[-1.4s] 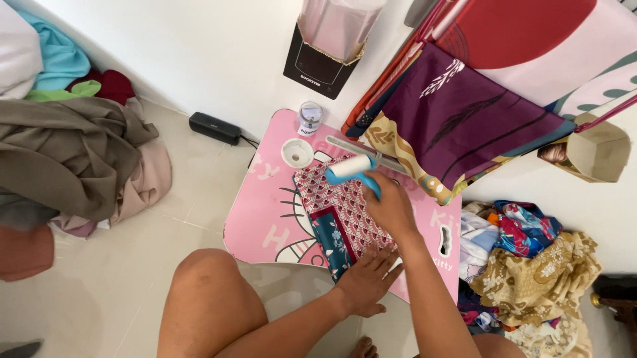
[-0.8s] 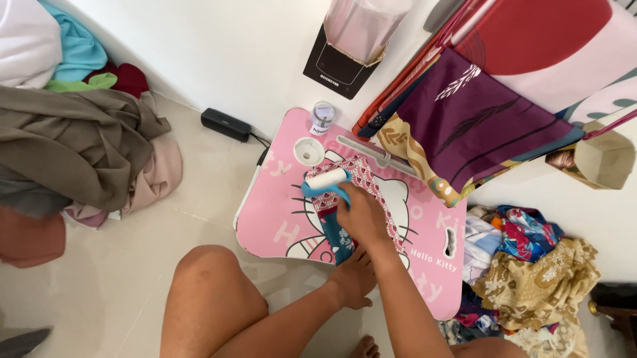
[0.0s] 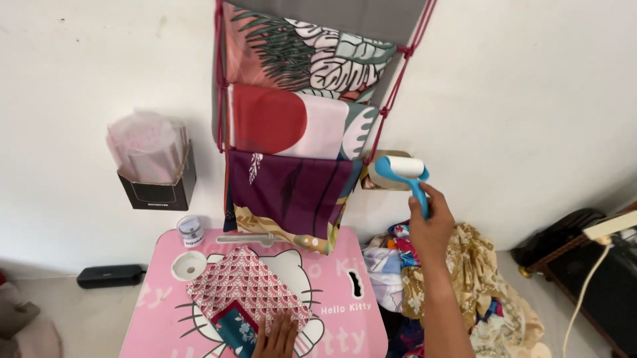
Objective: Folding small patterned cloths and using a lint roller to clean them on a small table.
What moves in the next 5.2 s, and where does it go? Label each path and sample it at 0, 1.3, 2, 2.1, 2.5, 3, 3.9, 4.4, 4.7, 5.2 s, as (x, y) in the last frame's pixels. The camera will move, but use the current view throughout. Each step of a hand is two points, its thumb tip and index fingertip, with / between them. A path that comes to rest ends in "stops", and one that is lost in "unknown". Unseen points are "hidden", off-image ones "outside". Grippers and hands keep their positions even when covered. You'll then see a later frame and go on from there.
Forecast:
red and teal patterned cloth: (247, 303) (259, 304) (273, 326) (273, 326) (274, 326) (270, 327) (269, 300) (273, 304) stops
left hand: (292, 336)/(295, 318) outside/(284, 348) outside/(268, 339) outside/(268, 339) outside/(265, 344) outside/(264, 344) (243, 310)/(235, 310) (245, 318)/(227, 306) (247, 322)/(230, 308) (247, 326)/(245, 307)
right hand: (413, 202)/(420, 186) (298, 357)/(282, 318) outside/(292, 342) outside/(291, 340) outside/(293, 338) (306, 338)/(292, 332) (297, 291)/(302, 299) (301, 296)/(307, 296) stops

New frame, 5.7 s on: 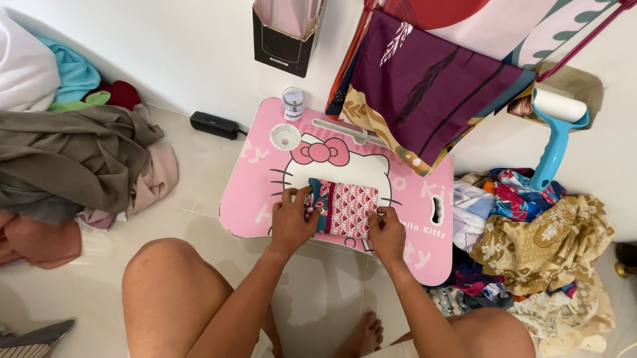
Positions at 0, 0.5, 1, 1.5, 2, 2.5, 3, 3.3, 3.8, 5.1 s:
blue-handled lint roller: (558, 127) (558, 127) (558, 127) (558, 127) (558, 127) (558, 127) (542, 134) (596, 121) (368, 200) (332, 216)
red and teal patterned cloth: (342, 209) (344, 210) (347, 211) (344, 211) (344, 208) (333, 202) stops
left hand: (318, 212)/(309, 191) (310, 201)/(306, 188) (332, 205)/(333, 186) (341, 214)/(327, 185) (335, 207)/(324, 176) (384, 234)/(375, 198) (365, 225)/(360, 201) (373, 234)/(365, 203) (386, 253)/(375, 207) (364, 247)/(368, 212)
right hand: (370, 214)/(375, 214) (370, 215)/(377, 214) (362, 210)/(370, 192) (347, 217)/(366, 192) (352, 217)/(366, 191) (426, 205)/(431, 192) (557, 163)/(598, 151) (595, 155)/(624, 135) (392, 218)/(386, 198) (347, 225)/(337, 211)

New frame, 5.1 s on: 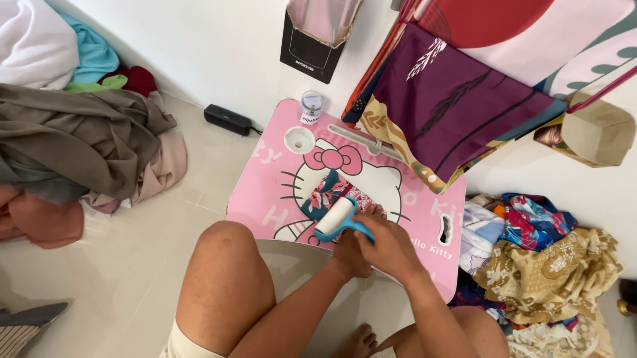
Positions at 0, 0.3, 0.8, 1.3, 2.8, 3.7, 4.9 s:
blue-handled lint roller: (344, 222) (320, 197) (333, 184) (351, 195) (358, 226) (390, 219) (379, 209)
left hand: (373, 256)/(380, 222) (371, 259)/(377, 224) (364, 266)/(368, 246) (363, 263)/(376, 224) (339, 196)/(340, 176) stops
right hand: (361, 234)/(352, 218) (340, 213)/(333, 197) (346, 199)/(343, 186) (366, 208)/(361, 195) (378, 242)/(372, 226) (408, 234)/(403, 219) (397, 226)/(391, 211)

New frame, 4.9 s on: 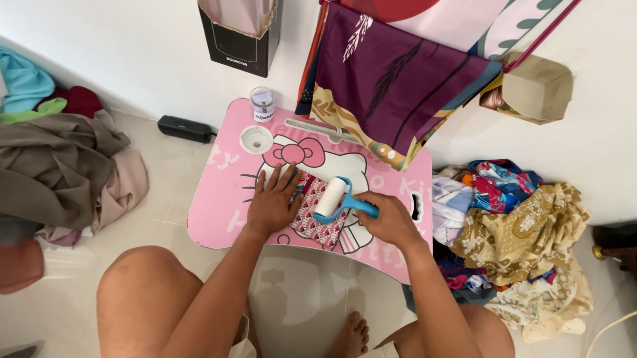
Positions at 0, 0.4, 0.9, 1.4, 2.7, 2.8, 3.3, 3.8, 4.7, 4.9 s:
blue-handled lint roller: (343, 201) (399, 209) (586, 97) (550, 114) (544, 120) stops
red and teal patterned cloth: (313, 209) (313, 209) (313, 209) (313, 209) (316, 212) (321, 207) (327, 206) stops
left hand: (304, 196)/(302, 172) (303, 200)/(302, 175) (295, 202)/(293, 178) (299, 197)/(299, 170) (299, 187)/(306, 177) (300, 183)/(307, 173) (285, 219)/(295, 206) (284, 219)/(286, 214) (282, 216)/(280, 217) (285, 214)/(284, 213)
right hand: (362, 215)/(354, 202) (416, 227)/(412, 208) (571, 129)/(591, 110) (538, 134)/(572, 121) (346, 214)/(351, 204) (351, 209)/(353, 196) (342, 247)/(348, 228) (351, 236)/(349, 227) (340, 244)/(344, 239) (342, 243)/(343, 242)

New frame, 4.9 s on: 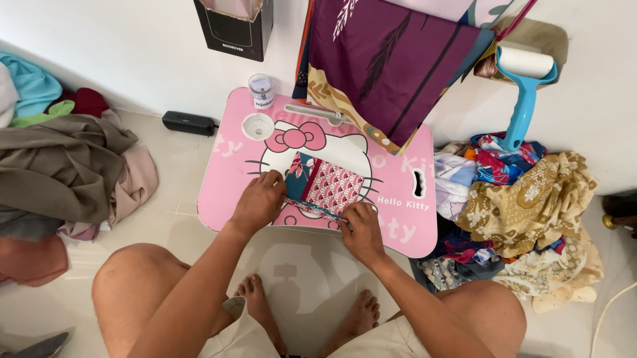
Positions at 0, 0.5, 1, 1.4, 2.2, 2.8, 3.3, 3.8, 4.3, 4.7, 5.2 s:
blue-handled lint roller: (526, 85) (526, 85) (526, 85) (526, 85) (526, 85) (526, 85) (526, 85) (561, 64) (312, 190) (274, 185) (281, 172)
left hand: (283, 195)/(281, 194) (284, 195)/(285, 198) (337, 198)/(323, 174) (339, 200)/(317, 176) (338, 204)/(314, 177) (328, 204)/(321, 172) (340, 220)/(336, 188) (331, 224)/(340, 197) (330, 219)/(335, 201) (324, 219)/(326, 216) (327, 219)/(328, 207)
right hand: (339, 220)/(341, 219) (339, 222)/(337, 216) (343, 225)/(339, 218) (340, 200)/(341, 177) (304, 183)/(302, 160) (379, 194)/(381, 175) (519, 130)/(551, 119) (536, 106)/(563, 81) (333, 203)/(327, 185) (294, 196)/(285, 183) (302, 186)/(295, 172)

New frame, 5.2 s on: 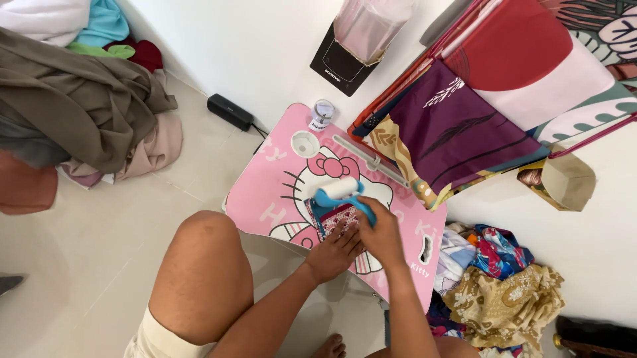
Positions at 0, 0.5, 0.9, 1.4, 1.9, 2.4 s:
blue-handled lint roller: (345, 196) (347, 194) (373, 223) (365, 232) (370, 261) (383, 272)
left hand: (358, 251)/(363, 241) (357, 261)/(369, 240) (331, 225)/(336, 208) (333, 216)/(333, 211) (336, 225)/(334, 210) (341, 223)/(337, 207)
right hand: (359, 215)/(356, 200) (363, 211)/(358, 197) (386, 242)/(383, 227) (377, 254)/(374, 238) (381, 283)/(377, 267) (398, 296)/(397, 277)

